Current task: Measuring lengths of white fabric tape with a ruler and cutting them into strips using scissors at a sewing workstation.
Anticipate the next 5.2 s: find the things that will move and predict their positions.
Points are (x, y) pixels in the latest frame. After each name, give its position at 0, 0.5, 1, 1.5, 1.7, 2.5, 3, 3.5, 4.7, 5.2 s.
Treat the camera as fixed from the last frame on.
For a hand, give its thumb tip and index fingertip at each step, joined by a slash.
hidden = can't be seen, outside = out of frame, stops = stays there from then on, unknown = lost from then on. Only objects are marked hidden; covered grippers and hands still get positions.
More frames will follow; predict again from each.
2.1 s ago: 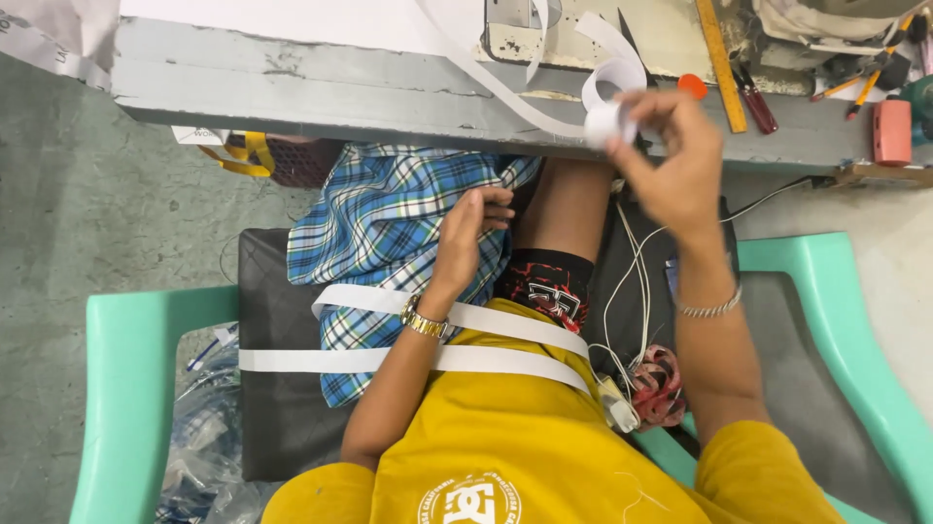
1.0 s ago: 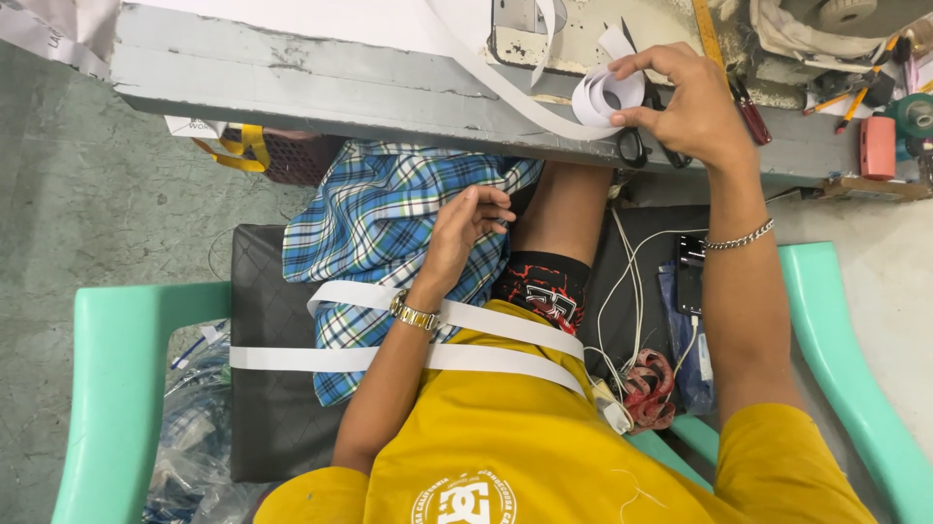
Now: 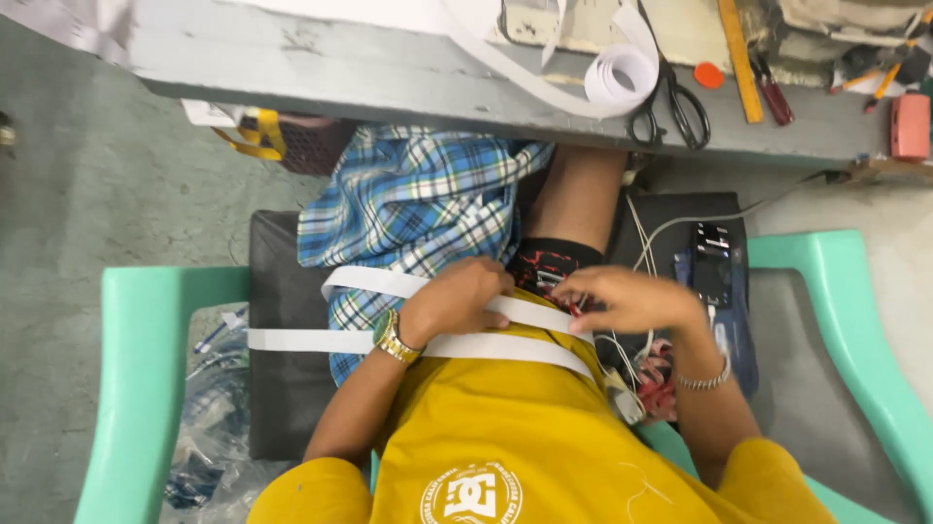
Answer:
white fabric tape strip: (513, 309) (499, 261) (569, 288) (555, 290) (513, 307) (464, 242) (527, 265) (494, 101) (534, 74) (532, 58)
left hand: (509, 323)/(510, 294) (460, 257)/(470, 220) (547, 298)/(543, 291) (515, 343)/(534, 300) (488, 344)/(517, 268) (323, 194)/(276, 172) (518, 298)/(517, 223) (500, 112)/(517, 75) (537, 9)/outside (518, 11)/(532, 3)
right hand: (567, 326)/(559, 301) (599, 329)/(602, 354) (781, 281)/(765, 267) (623, 229)/(615, 211) (571, 272)/(558, 280) (632, 310)/(591, 336) (550, 284)/(533, 310) (506, 91)/(500, 127) (572, 33)/(548, 66) (567, 56)/(546, 66)

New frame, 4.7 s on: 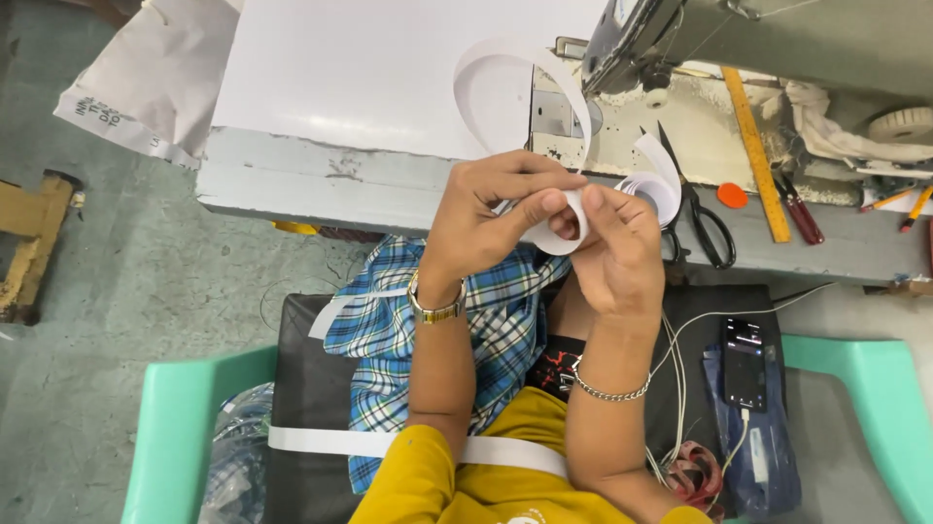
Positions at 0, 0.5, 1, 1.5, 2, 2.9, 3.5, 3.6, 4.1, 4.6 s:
white fabric tape strip: (560, 233) (558, 218) (611, 228) (479, 277) (553, 273) (480, 310) (527, 349) (527, 354) (544, 373) (525, 351)
left hand: (564, 196)/(580, 180) (546, 191)/(559, 182) (594, 250)/(594, 231) (411, 208)/(432, 207) (531, 310)/(529, 295) (379, 374)/(349, 219) (519, 387)/(532, 310) (521, 393)/(536, 322) (546, 405)/(558, 372) (526, 384)/(522, 355)
right hand: (597, 190)/(573, 214) (592, 214)/(572, 216) (669, 220)/(654, 213) (532, 313)/(511, 334) (594, 255)/(580, 233) (513, 366)/(502, 350) (549, 385)/(518, 368) (551, 388)/(521, 370) (547, 384)/(539, 375) (523, 388)/(520, 353)

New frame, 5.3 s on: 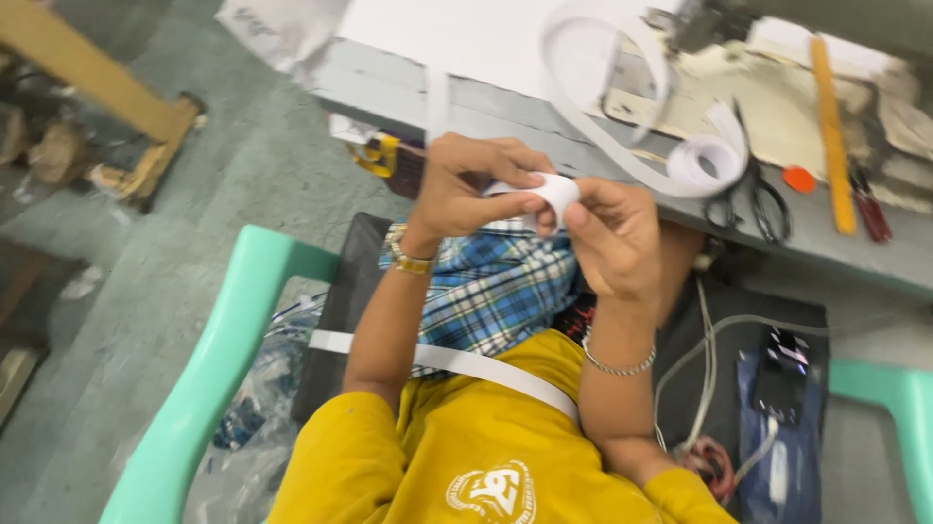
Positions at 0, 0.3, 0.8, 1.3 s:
white fabric tape strip: (551, 194) (531, 192) (540, 188) (552, 179)
left hand: (542, 203)/(541, 187) (515, 207)/(515, 185) (510, 198)/(514, 175) (525, 187)/(537, 180)
right hand: (569, 210)/(551, 203) (534, 213)/(538, 184) (556, 203)/(540, 189) (582, 188)/(572, 169)

